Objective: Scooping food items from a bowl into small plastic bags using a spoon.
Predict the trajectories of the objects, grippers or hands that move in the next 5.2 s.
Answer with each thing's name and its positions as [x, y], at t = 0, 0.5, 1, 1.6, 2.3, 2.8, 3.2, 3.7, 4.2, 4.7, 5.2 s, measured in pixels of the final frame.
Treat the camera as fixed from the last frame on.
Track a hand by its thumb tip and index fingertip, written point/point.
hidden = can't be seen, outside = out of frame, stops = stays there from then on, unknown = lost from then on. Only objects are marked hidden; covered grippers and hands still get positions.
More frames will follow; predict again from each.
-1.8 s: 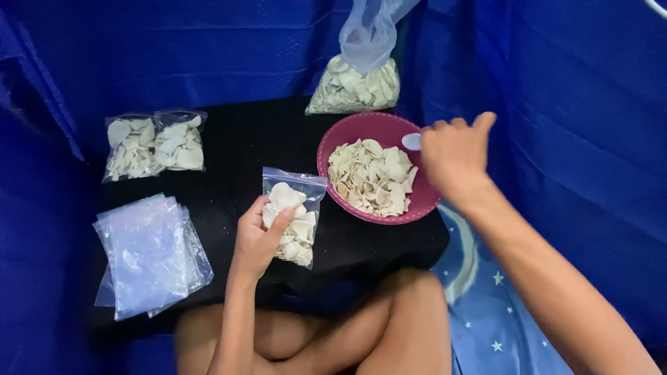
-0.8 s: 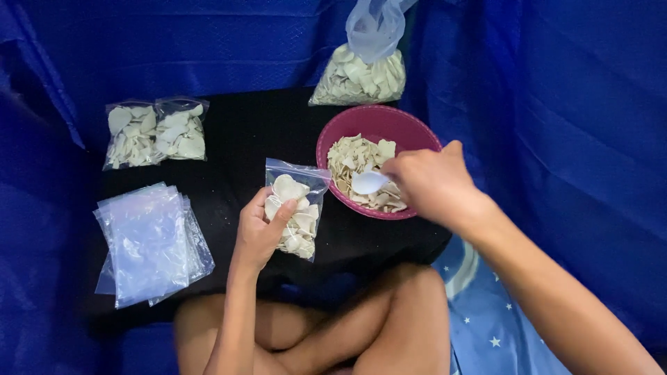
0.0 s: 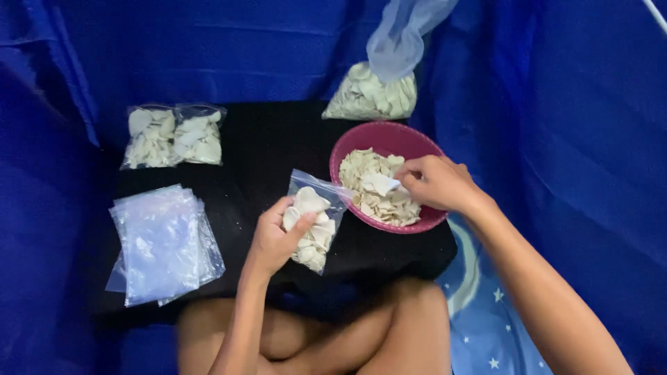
white plastic spoon: [395, 183] [362, 173] [351, 182] [343, 196] [392, 169] [386, 187] [388, 173] [351, 185] [322, 193] [325, 166] [393, 192]
small zip bag of pale chips: [315, 223] [321, 228] [320, 229] [323, 228] [320, 222] [318, 223] [320, 224] [321, 227] [320, 224] [315, 220] [299, 207]
left hand: [319, 217]/[314, 208] [315, 227]/[315, 199] [313, 227]/[313, 196] [315, 228]/[313, 195] [315, 227]/[313, 194] [313, 227]/[312, 196] [313, 228]/[316, 195] [313, 232]/[317, 196] [317, 230]/[311, 191] [317, 226]/[307, 188] [307, 208]/[290, 183]
right hand: [409, 181]/[401, 186] [379, 172]/[373, 173] [367, 178]/[360, 181] [357, 191]/[359, 194] [410, 166]/[408, 172] [396, 185]/[388, 189] [403, 173]/[395, 177] [366, 180]/[363, 187] [342, 186]/[349, 189] [350, 163]/[356, 170] [404, 178]/[415, 182]

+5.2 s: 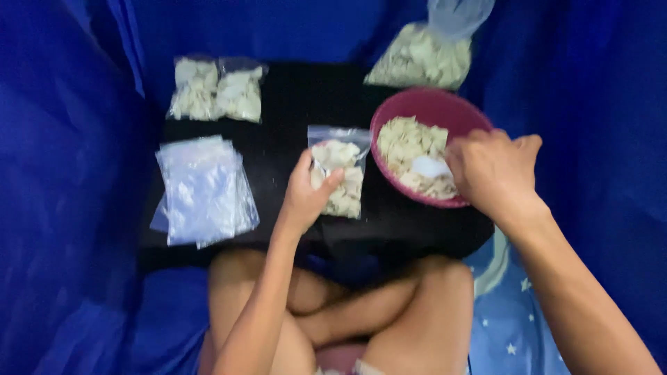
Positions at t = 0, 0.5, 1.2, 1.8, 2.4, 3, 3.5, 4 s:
small zip bag of pale chips: [339, 172] [322, 181] [303, 179] [303, 183] [309, 173] [301, 187] [302, 183] [289, 174]
left hand: [348, 174]/[332, 147] [323, 186]/[314, 155] [300, 176]/[297, 159] [312, 171]/[297, 151] [320, 180]/[303, 149] [276, 161]/[298, 175] [321, 184]/[309, 148] [300, 166]/[289, 148]
right hand: [452, 155]/[463, 161] [396, 175]/[396, 166] [310, 206]/[312, 182] [322, 196]/[316, 177] [310, 209]/[313, 183] [317, 199]/[309, 185] [322, 201]/[316, 185] [296, 229]/[307, 173]

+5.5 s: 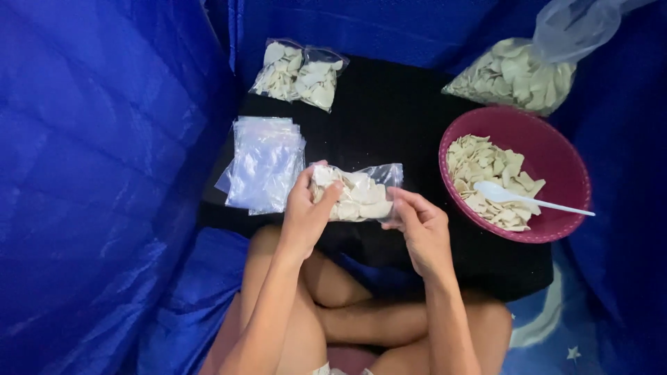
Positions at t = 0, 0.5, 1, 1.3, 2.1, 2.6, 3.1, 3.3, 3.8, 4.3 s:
small zip bag of pale chips: [356, 194] [352, 202] [350, 201] [348, 201] [349, 201] [345, 198] [347, 202] [350, 204] [356, 210] [361, 204]
left hand: [338, 184]/[325, 163] [340, 194]/[335, 174] [340, 193]/[330, 172] [339, 194]/[331, 172] [327, 187]/[326, 183] [332, 187]/[319, 175] [338, 188]/[324, 171] [342, 190]/[328, 172] [347, 194]/[337, 172] [337, 196]/[331, 178]
right hand: [397, 201]/[390, 190] [382, 209]/[380, 199] [378, 212]/[382, 198] [389, 204]/[382, 195] [384, 194]/[384, 185] [381, 197]/[378, 190] [380, 205]/[374, 202] [385, 196]/[382, 199] [387, 204]/[386, 209] [392, 181]/[387, 185]

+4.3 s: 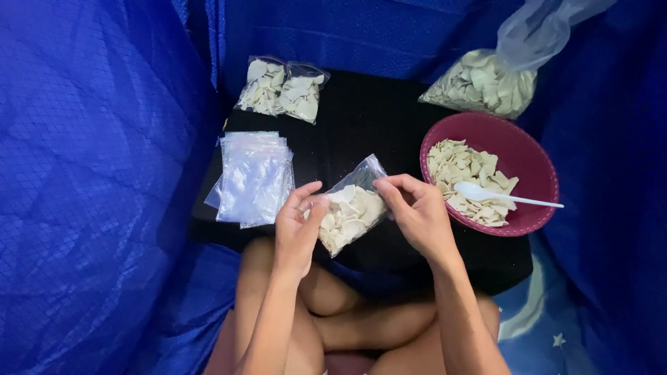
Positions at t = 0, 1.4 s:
white plastic spoon: [500, 197] [464, 195]
small zip bag of pale chips: [350, 208] [390, 211]
left hand: [326, 202]/[320, 185] [380, 184]/[393, 184]
right hand: [378, 185]/[373, 189] [474, 205]/[471, 204]

